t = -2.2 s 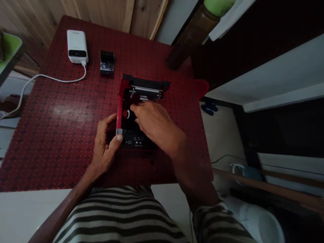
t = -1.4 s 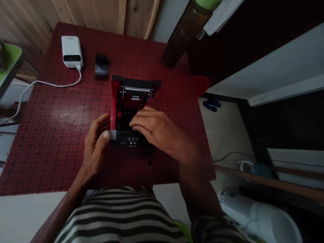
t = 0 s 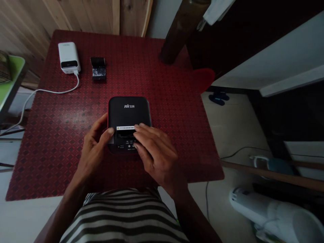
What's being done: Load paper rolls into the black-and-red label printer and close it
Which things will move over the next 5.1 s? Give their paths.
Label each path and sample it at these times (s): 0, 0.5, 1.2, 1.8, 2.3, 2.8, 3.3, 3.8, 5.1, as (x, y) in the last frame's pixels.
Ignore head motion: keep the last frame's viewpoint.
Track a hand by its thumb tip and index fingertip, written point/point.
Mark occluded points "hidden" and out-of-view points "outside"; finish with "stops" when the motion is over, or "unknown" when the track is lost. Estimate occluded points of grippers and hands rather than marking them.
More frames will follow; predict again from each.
black paper roll with white end: hidden hidden (128, 124) (127, 123) (127, 121) (135, 117) (159, 104) stops
black paper roll with white end: hidden (158, 141) (158, 141) (158, 141) (158, 141) (158, 141) (158, 141) (158, 141) (128, 119)
left hand: (113, 127)/(111, 115) (111, 134)/(110, 120) (111, 135)/(110, 119) (114, 142)/(111, 120) stops
right hand: (138, 142)/(127, 134) (136, 153)/(153, 128) (135, 152)/(153, 128) (133, 118)/(126, 122) (128, 118)/(122, 118) (138, 118)/(133, 116) (153, 106)/(157, 102) (165, 131)/(163, 126) (134, 119)/(128, 123)

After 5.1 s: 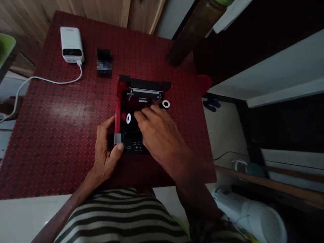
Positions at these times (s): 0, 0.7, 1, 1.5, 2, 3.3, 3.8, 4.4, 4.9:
black paper roll with white end: (134, 119) (133, 122) (134, 121) hidden hidden hidden (136, 121) (133, 119) (208, 136)
left hand: (121, 143)/(117, 117) (122, 143)/(117, 118) (111, 113)/(110, 98) (123, 118)/(114, 101) (123, 124)/(116, 109) (119, 132)/(116, 117) (120, 133)/(118, 117) (120, 144)/(117, 117) (118, 142)/(115, 116)
right hand: (141, 119)/(133, 123) (140, 123)/(123, 126) (136, 128)/(131, 135) (145, 140)/(135, 140) (143, 141)/(133, 138) (138, 149)/(149, 135) (162, 143)/(163, 129) (133, 115)/(124, 117) (183, 136)/(193, 125)

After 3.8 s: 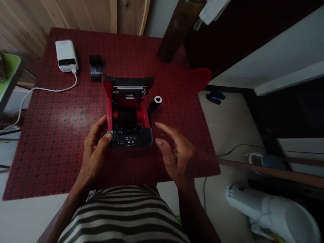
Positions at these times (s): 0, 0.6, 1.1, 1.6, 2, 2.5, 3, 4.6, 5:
black paper roll with white end: (156, 102) (156, 102) (156, 102) (156, 102) (156, 102) (160, 102) (127, 118) (127, 122) hidden
black paper roll with white end: (128, 119) (126, 118) (183, 122) (155, 135) stops
left hand: (112, 131)/(111, 117) (113, 141)/(109, 116) (111, 140)/(108, 116) (110, 141)/(108, 116) (110, 141)/(108, 116) stops
right hand: (153, 137)/(153, 124) (127, 114)/(118, 116) (168, 127)/(172, 115) (153, 138)/(147, 129) (171, 137)/(163, 127) (155, 105)/(158, 101) (134, 119)/(123, 120) (135, 130)/(124, 136) (135, 139)/(125, 143)

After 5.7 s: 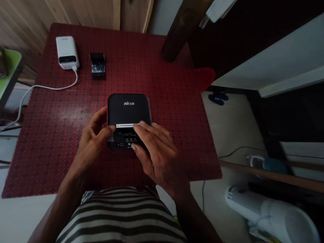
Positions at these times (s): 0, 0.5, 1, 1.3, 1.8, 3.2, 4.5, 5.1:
black paper roll with white end: hidden hidden hidden (129, 121) (127, 118) (159, 98) stops
black paper roll with white end: (156, 137) (156, 137) (156, 137) (156, 137) (156, 137) (156, 137) (130, 116) (128, 119)
left hand: (116, 125)/(112, 107) (111, 132)/(109, 117) (112, 131)/(110, 116) (110, 132)/(109, 116) (108, 135)/(111, 116) stops
right hand: (136, 143)/(130, 126) (136, 151)/(156, 123) (135, 151)/(155, 123) (138, 148)/(153, 122) (126, 112)/(117, 114) (150, 100)/(158, 96) (137, 121)/(126, 115) (133, 114)/(121, 115)

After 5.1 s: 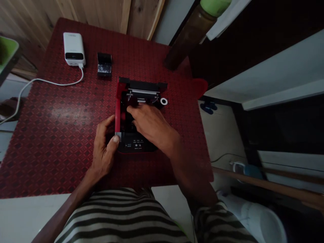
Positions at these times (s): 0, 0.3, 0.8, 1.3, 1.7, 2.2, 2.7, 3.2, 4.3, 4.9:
left hand: (116, 134)/(117, 116) (116, 134)/(118, 116) (115, 133)/(116, 117) (118, 69)/(119, 88) (124, 122)/(115, 102) (124, 125)/(119, 106) (118, 131)/(115, 117) (120, 130)/(116, 118) (120, 138)/(116, 117) (121, 140)/(117, 116)
right hand: (138, 116)/(126, 116) (138, 117)/(124, 117) (134, 125)/(135, 133) (142, 133)/(138, 143) (146, 139)/(139, 143) (141, 140)/(137, 135) (137, 156)/(157, 127) (132, 148)/(146, 130) (149, 125)/(138, 125) (132, 116)/(125, 120)

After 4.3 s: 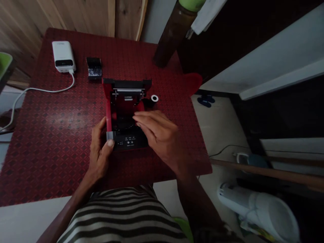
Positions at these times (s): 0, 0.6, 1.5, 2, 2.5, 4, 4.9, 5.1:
black paper roll with white end: (153, 101) (153, 101) (153, 101) (153, 101) (181, 103) (126, 119) stops
black paper roll with white end: (126, 122) (124, 117) (153, 135) (153, 135) (153, 135) hidden hidden hidden
left hand: (111, 137)/(109, 117) (114, 139)/(109, 117) (114, 137)/(108, 117) (114, 138)/(108, 116) (113, 138)/(109, 117) (113, 139)/(109, 117) (106, 134)/(106, 116) (99, 107)/(96, 93)
right hand: (140, 123)/(129, 123) (125, 115)/(118, 120) (150, 140)/(147, 129) (154, 111)/(158, 100) (167, 110)/(171, 99) (130, 114)/(121, 117) (131, 120)/(128, 128) (132, 122)/(129, 134)

